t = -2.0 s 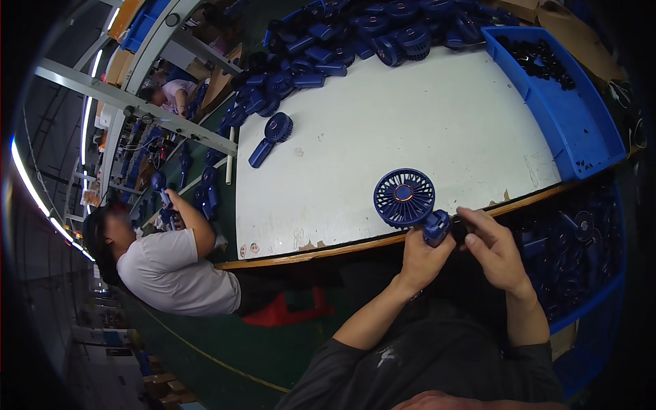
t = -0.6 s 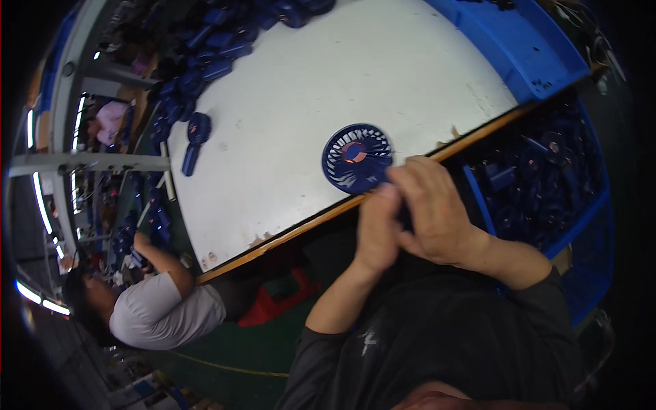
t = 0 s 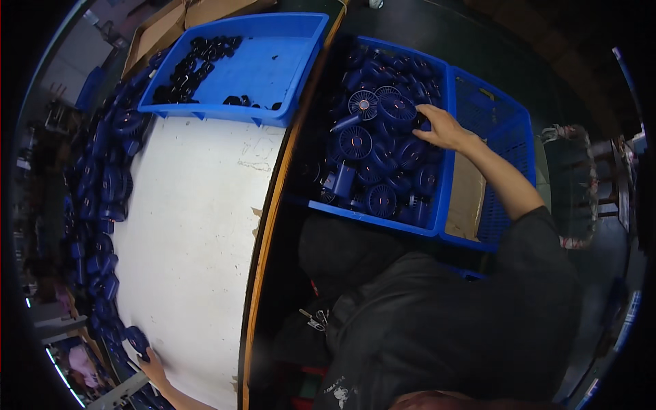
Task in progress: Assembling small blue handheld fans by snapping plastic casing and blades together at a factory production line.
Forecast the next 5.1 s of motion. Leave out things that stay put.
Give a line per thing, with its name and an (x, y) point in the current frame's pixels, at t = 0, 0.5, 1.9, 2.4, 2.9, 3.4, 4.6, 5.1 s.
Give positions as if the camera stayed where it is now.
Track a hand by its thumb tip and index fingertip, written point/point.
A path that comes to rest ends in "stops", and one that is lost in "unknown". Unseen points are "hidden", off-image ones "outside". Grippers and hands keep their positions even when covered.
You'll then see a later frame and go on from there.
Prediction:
blue handheld fan: (138, 345) (154, 363) (222, 302) (229, 293) (271, 289) (300, 236) (390, 80) (390, 80)
blue handheld fan: hidden hidden (166, 321) (166, 321) (166, 321) (166, 321) (161, 309) (256, 306)
small black plastic clip: hidden hidden (227, 84) (264, 267) (264, 280) hidden hidden hidden
left hand: (146, 342)/(138, 347) (161, 352)/(157, 346) (266, 311)/(245, 295) (260, 285)/(245, 270) (256, 307)/(283, 271) (339, 264)/(276, 228) (172, 324)/(158, 325) (246, 326)/(228, 301)
right hand: (418, 133)/(417, 110) (395, 135)/(390, 123) (234, 96)/(239, 86) (273, 273)/(269, 264) (281, 293)/(260, 283) (332, 248)/(315, 214) (323, 262)/(313, 253) (294, 321)/(287, 303)

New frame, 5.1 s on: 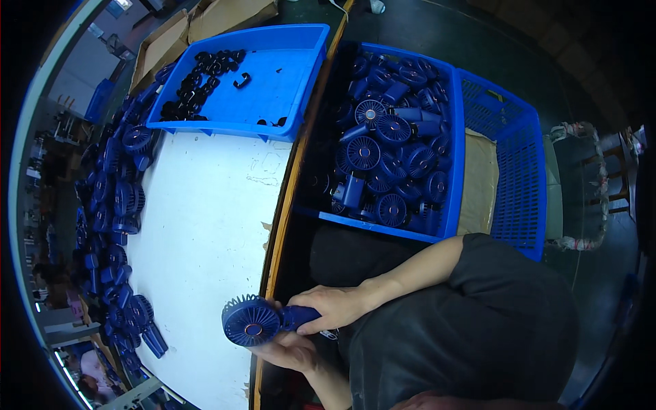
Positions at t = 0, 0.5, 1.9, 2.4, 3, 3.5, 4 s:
blue handheld fan: (264, 321) (249, 296) (273, 305) (330, 275) (427, 218) (415, 212) (421, 218)
small black plastic clip: hidden (249, 226) (285, 309) hidden hidden hidden hidden
left hand: (255, 340)/(238, 315) (284, 319)/(267, 287) (260, 331)/(274, 296) (352, 299)/(307, 267) (281, 320)/(263, 302) (234, 356)/(220, 344) (285, 333)/(271, 316)
right hand: (303, 333)/(296, 316) (251, 217)/(252, 210) (300, 336)/(280, 322) (365, 290)/(361, 267) (428, 223)/(429, 200) (410, 216)/(418, 197) (457, 172)/(466, 163)

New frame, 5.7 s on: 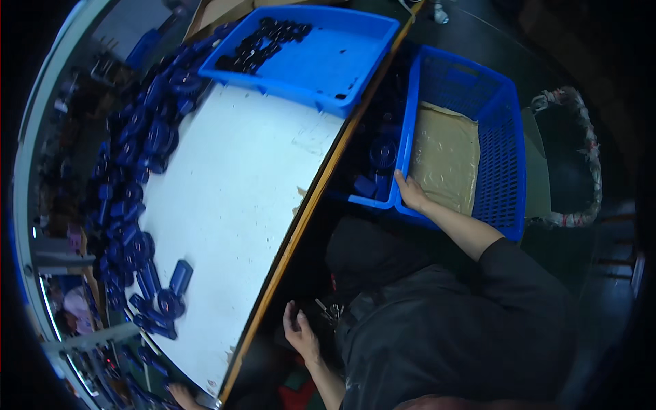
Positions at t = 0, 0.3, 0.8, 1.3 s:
blue crate full of fans: (377, 143) (389, 174) hidden hidden
blue crate with cardboard liner: (459, 146) (446, 172) (410, 122) (390, 122)
trolley with wrapped handle: (562, 159) (563, 186) hidden hidden
left hand: (301, 310)/(292, 302) (300, 339)/(293, 330) (319, 307)/(313, 301) (344, 335)/(342, 332)
right hand: (396, 170)/(402, 174) (398, 168)/(393, 181) (366, 129)/(360, 139) (351, 135)/(351, 151)

